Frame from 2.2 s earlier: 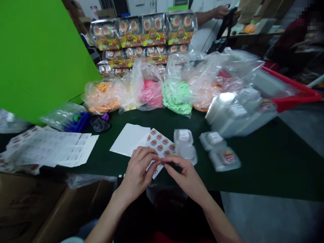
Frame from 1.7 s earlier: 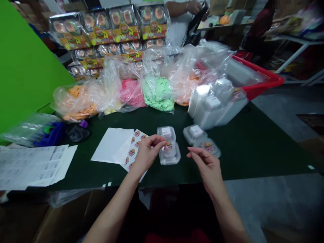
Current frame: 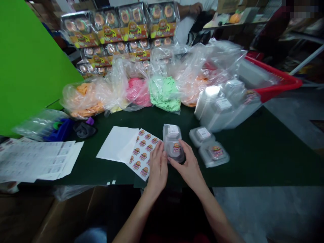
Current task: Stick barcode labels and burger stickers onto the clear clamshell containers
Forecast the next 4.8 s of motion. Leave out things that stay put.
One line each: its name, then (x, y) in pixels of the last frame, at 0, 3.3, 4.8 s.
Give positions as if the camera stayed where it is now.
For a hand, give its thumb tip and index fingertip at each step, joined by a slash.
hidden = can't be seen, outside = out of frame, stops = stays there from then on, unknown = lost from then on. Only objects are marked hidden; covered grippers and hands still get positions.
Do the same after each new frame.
clear clamshell container: (174, 142) (210, 146) (210, 146)
clear clamshell container: hidden (161, 145) (168, 155)
stack of clear clamshell containers: (173, 145) (173, 145) (168, 156)
burger sticker: (176, 148) (217, 152) (217, 152)
left hand: (164, 153)/(165, 143) (80, 188)/(78, 189) (161, 176)/(157, 160)
right hand: (170, 157)/(177, 139) (164, 178)/(155, 170) (170, 170)/(175, 153)

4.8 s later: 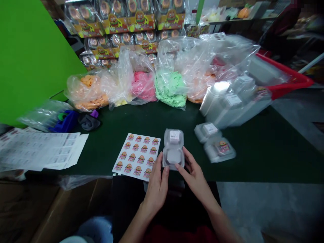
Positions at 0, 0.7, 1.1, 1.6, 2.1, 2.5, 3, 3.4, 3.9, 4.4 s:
burger sticker sheet: (138, 157) (139, 162) (141, 162) (142, 159) (142, 159) stops
burger sticker: (148, 173) (151, 181) (154, 179) (154, 177) (143, 174) (156, 178) (162, 180) (178, 156) stops
burger sticker: (138, 171) hidden hidden (143, 175) (143, 174) stops
burger sticker: (128, 168) hidden hidden (132, 174) (133, 173) stops
burger sticker: (119, 165) (119, 174) (122, 175) (122, 173) stops
left hand: (167, 168)/(163, 153) (141, 176)/(145, 163) (145, 182)/(149, 178) (152, 188)/(155, 186) (138, 170)/(140, 172) (150, 191)/(156, 189) (156, 174)/(159, 176) (177, 151)/(178, 154) (180, 151)/(181, 147) (177, 151)/(178, 146)
right hand: (176, 163)/(181, 147) (150, 188)/(149, 190) (153, 187)/(151, 190) (153, 187)/(146, 190) (154, 184)/(150, 190) (157, 183)/(154, 179) (165, 183)/(161, 177) (202, 169)/(197, 165) (200, 167)/(195, 165) (199, 166)/(193, 164)

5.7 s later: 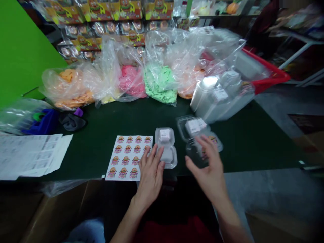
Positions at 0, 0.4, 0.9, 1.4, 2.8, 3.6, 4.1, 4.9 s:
clear clamshell container: (193, 139) (203, 135) (206, 136) stops
burger sticker: (134, 173) (134, 173) (134, 173) (133, 177) (136, 173) (141, 177) (146, 160) (168, 154)
burger sticker: (112, 173) (112, 173) (113, 172) (112, 180) (115, 173) (114, 177) stops
left hand: (161, 163)/(164, 149) (155, 160)/(156, 147) (131, 173)/(135, 169) (133, 187)/(136, 184) (132, 180)/(135, 183) (132, 186)/(134, 181) (140, 159)/(141, 162) (167, 149)/(167, 138)
right hand: (190, 155)/(196, 138) (201, 141)/(205, 129) (142, 194)/(141, 187) (134, 185)/(133, 189) (136, 182)/(133, 189) (148, 175)/(142, 180) (164, 176)/(157, 173) (184, 161)/(178, 156)

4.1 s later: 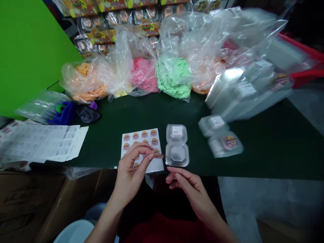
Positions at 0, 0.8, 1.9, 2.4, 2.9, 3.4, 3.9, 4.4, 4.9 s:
burger sticker sheet: (142, 151) (142, 151) (142, 151) (142, 151) (143, 151) (145, 157) (144, 159) (143, 159) (141, 152)
clear clamshell container: (177, 144) (177, 144) (177, 143) (223, 133) stops
burger sticker: (158, 156) (179, 152) (179, 154) (229, 142) stops
burger sticker: hidden hidden (137, 168) (137, 168) (137, 171) (136, 175) (134, 174) (132, 175) (140, 176)
left hand: (152, 155)/(153, 158) (179, 146)/(179, 134) (168, 158)/(168, 145) (186, 162)/(187, 142) (138, 157)/(134, 146) (133, 176)/(139, 169) (135, 182)/(138, 181) (129, 176)/(131, 179) (139, 189)/(142, 186)
right hand: (175, 174)/(168, 169) (197, 160)/(191, 154) (176, 161)/(182, 143) (214, 151)/(225, 130) (224, 147)/(230, 129) (139, 185)/(139, 181) (138, 181)/(138, 177) (137, 180)/(137, 179) (141, 184)/(138, 181)

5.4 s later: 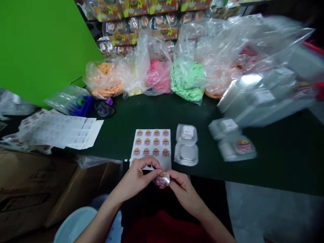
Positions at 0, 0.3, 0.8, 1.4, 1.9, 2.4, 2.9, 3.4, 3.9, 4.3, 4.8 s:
clear clamshell container: (186, 144) (186, 144) (186, 144) (186, 144) (187, 142) (219, 142) (231, 135) (233, 138) stops
burger sticker: (163, 180) (181, 154) (193, 151) (191, 151) (190, 151) (216, 147) (243, 143) (245, 145) stops
left hand: (161, 169)/(160, 173) (176, 150)/(175, 154) (191, 145)/(192, 134) (188, 146)/(189, 136) (178, 153)/(178, 142) (215, 177)/(214, 149) (165, 152)/(160, 138) (134, 164)/(138, 156) (135, 171)/(138, 172) (131, 167)/(133, 168) (133, 169)/(136, 171)
right hand: (163, 177)/(158, 185) (185, 174)/(177, 168) (211, 166)/(204, 163) (198, 161)/(189, 151) (191, 155)/(194, 142) (210, 158)/(226, 138) (235, 147)/(243, 129) (142, 182)/(141, 178) (135, 172)/(135, 171) (138, 171)/(135, 172) (138, 171)/(135, 173)

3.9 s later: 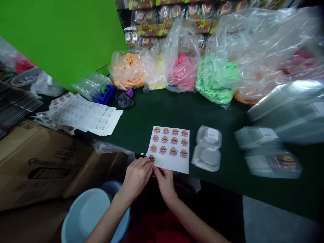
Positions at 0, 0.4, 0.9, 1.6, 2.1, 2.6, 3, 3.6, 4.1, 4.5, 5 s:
burger sticker: (151, 159) (152, 157) (153, 158) (152, 159) (153, 159) (153, 155) (154, 156) (152, 156) (143, 149) (160, 163) (172, 169)
left hand: (152, 165)/(154, 167) (149, 160)/(151, 162) (151, 162)/(153, 165) (148, 161)/(149, 164) (151, 162)/(152, 164) (152, 163)/(154, 162) (153, 163)/(154, 163) (152, 162)/(153, 162) (138, 150)/(140, 151) (159, 173)/(162, 172) (173, 161)/(172, 166)
right hand: (152, 166)/(151, 165) (155, 166)/(151, 166) (155, 165)/(151, 167) (154, 166)/(151, 168) (154, 166)/(151, 167) (157, 163)/(152, 167) (156, 162)/(152, 170) (155, 162)/(151, 172) (156, 161)/(151, 167) (167, 164)/(162, 163) (183, 168)/(173, 168)

